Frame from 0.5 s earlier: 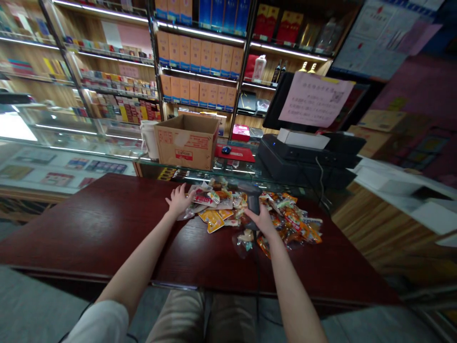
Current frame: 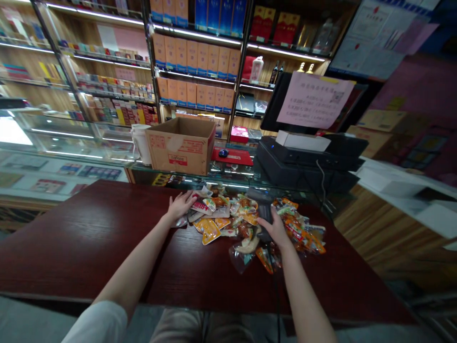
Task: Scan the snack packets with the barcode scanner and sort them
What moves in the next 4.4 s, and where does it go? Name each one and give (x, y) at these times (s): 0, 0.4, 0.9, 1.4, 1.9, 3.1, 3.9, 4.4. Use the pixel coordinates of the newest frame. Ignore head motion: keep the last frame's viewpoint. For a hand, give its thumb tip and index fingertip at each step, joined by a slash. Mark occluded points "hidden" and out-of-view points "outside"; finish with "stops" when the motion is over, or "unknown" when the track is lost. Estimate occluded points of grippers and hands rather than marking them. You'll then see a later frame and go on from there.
black barcode scanner: (264, 212) (248, 213) (250, 212) (246, 209) (242, 205) (220, 208) (217, 212) (230, 209)
white and red snack packet: (199, 203) (208, 211) (220, 218) (218, 217) (214, 210) (184, 195) (178, 198) (165, 207)
orange and silver snack packet: (181, 220) (183, 231) (189, 240) (187, 236) stops
left hand: (195, 197)/(192, 190) (203, 207)/(201, 203) (211, 213)/(209, 205) (210, 223)/(204, 211) (207, 215)/(205, 198) (185, 203)/(179, 192) (182, 196)/(183, 193) (167, 202)/(167, 195)
right hand: (256, 217)/(257, 208) (244, 220)/(245, 209) (246, 221)/(246, 212) (240, 212)/(239, 204) (237, 209)/(238, 201) (218, 210)/(218, 213) (211, 216)/(212, 218) (224, 207)/(227, 211)

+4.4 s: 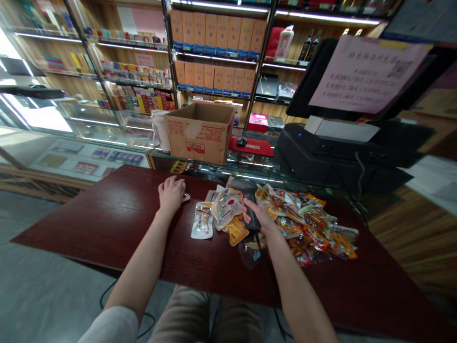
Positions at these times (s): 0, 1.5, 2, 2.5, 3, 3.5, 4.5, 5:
black barcode scanner: (248, 201) (247, 200) (248, 200) (241, 203) (238, 206) (250, 203) (255, 203) (243, 203)
white and red snack packet: (183, 194) (157, 195) stops
orange and silver snack packet: (203, 220) (205, 181) (201, 177) (203, 191) (201, 188) (165, 188) (155, 191) (155, 191)
clear packet with pale snack: hidden hidden hidden hidden hidden (215, 198) (216, 197) (205, 202)
left hand: (184, 189)/(184, 182) (199, 190)/(201, 184) (198, 186)/(204, 186) (201, 192)/(202, 192) (199, 190)/(202, 189) (160, 189)/(155, 181) (216, 205)/(213, 195) (207, 202)/(205, 197)
right hand: (243, 199)/(246, 203) (243, 200)/(245, 202) (243, 200)/(244, 200) (238, 204)/(237, 205) (233, 210)/(236, 212) (244, 202)/(247, 205) (248, 200)/(252, 203) (236, 206)/(240, 209)

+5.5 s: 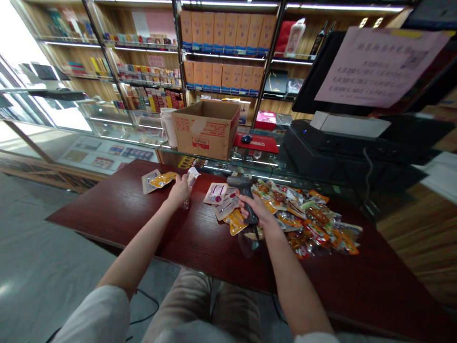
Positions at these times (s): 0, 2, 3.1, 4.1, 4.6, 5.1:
black barcode scanner: (245, 194) (245, 197) (256, 197) (274, 202) (260, 200) (255, 201)
clear packet with pale snack: (189, 183) (166, 183) stops
white and red snack packet: (215, 193) (202, 180) (183, 181) stops
white and red snack packet: (227, 205) (227, 205) (211, 188) (185, 189) stops
white and red snack packet: hidden hidden (233, 193) (233, 193) (225, 188) (216, 184)
left hand: (190, 187)/(189, 178) (199, 185)/(200, 178) (207, 193)/(201, 189) (211, 194)/(211, 184) (218, 197)/(215, 183) (215, 197)/(212, 183)
right hand: (238, 196)/(242, 197) (238, 199)/(242, 201) (249, 198)/(252, 198) (265, 194)/(270, 196) (252, 194)/(255, 193) (247, 200)/(249, 199)

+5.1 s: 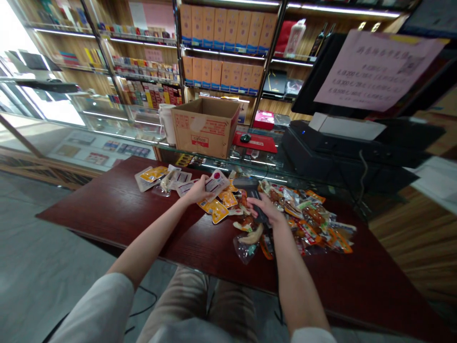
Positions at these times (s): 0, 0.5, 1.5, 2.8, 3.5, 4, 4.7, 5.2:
black barcode scanner: (254, 200) (244, 196) (254, 197) (241, 198) (251, 195) (256, 195) (254, 195) (246, 195)
white and red snack packet: (216, 183) (210, 186) (180, 177) stops
orange snack packet: (218, 212) (218, 212) (217, 211) (207, 180) (187, 184) stops
left hand: (214, 195)/(211, 182) (208, 198)/(207, 183) (208, 207)/(215, 194) (202, 184)/(202, 181) (210, 188)/(207, 181) (220, 195)/(216, 185) (215, 199)/(211, 183) (215, 197)/(211, 182)
right hand: (246, 199)/(248, 199) (238, 200)/(239, 199) (247, 197)/(250, 196) (234, 203)/(240, 205) (244, 198)/(246, 197) (249, 195)/(253, 196) (247, 197)/(250, 198) (240, 199)/(239, 197)

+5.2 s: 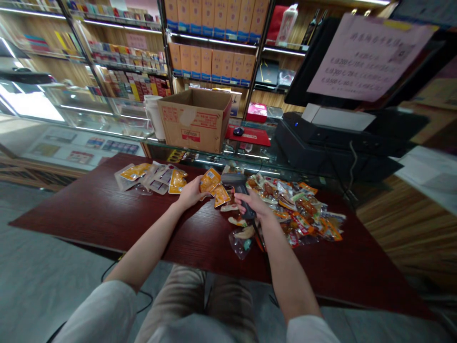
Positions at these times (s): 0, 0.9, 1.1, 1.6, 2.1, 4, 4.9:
black barcode scanner: (241, 191) (255, 190) (257, 190) (255, 190) (232, 193) (256, 191) (244, 187)
orange snack packet: (210, 180) (179, 172) (174, 173) stops
orange snack packet: (221, 195) (221, 195) (221, 195) (217, 194) (206, 180) (174, 186) (174, 186)
brown snack in orange-edged wrapper: hidden (231, 171) (231, 171) (231, 171) (231, 171) hidden (210, 177)
left hand: (209, 194)/(204, 178) (193, 185)/(191, 179) (195, 183)/(192, 177) (216, 200)/(208, 180) (212, 189)/(205, 174) unknown
right hand: (234, 195)/(233, 193) (247, 187)/(252, 189) (250, 187)/(253, 188) (247, 187)/(251, 188) (225, 197)/(226, 196) (248, 187)/(251, 190) (236, 191)/(239, 190)

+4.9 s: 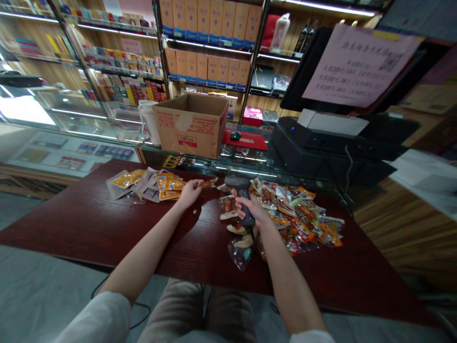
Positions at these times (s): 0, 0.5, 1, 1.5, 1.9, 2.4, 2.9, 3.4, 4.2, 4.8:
black barcode scanner: (242, 194) (260, 197) (264, 198) (258, 197) (237, 196) (237, 197) (253, 196) (272, 203) (239, 197) (230, 202)
brown snack in orange-edged wrapper: (207, 184) (188, 188) stops
round brown snack in clear wrapper: (226, 188) (226, 188) (233, 186) (217, 184) (207, 189) (205, 189) (166, 178) stops
reddish meat snack in clear wrapper: (228, 203) (228, 203) (228, 203) (228, 203) (228, 203) (228, 203) (228, 203) (233, 200) (208, 192) (205, 191)
left hand: (203, 186)/(205, 183) (190, 186)/(189, 181) (227, 194)/(232, 178) (217, 192)/(213, 182) (208, 196)/(204, 188) (205, 194)/(203, 185) (190, 188)/(188, 179) (229, 204)/(224, 196) (203, 186)/(201, 185) (204, 186)/(205, 184)
right hand: (235, 198)/(237, 197) (251, 192)/(252, 190) (256, 190)/(255, 189) (250, 193)/(250, 193) (230, 201)/(229, 199) (230, 202)/(230, 200) (245, 195)/(251, 197) (263, 193)/(262, 191) (234, 201)/(233, 199) (225, 209)/(225, 207)

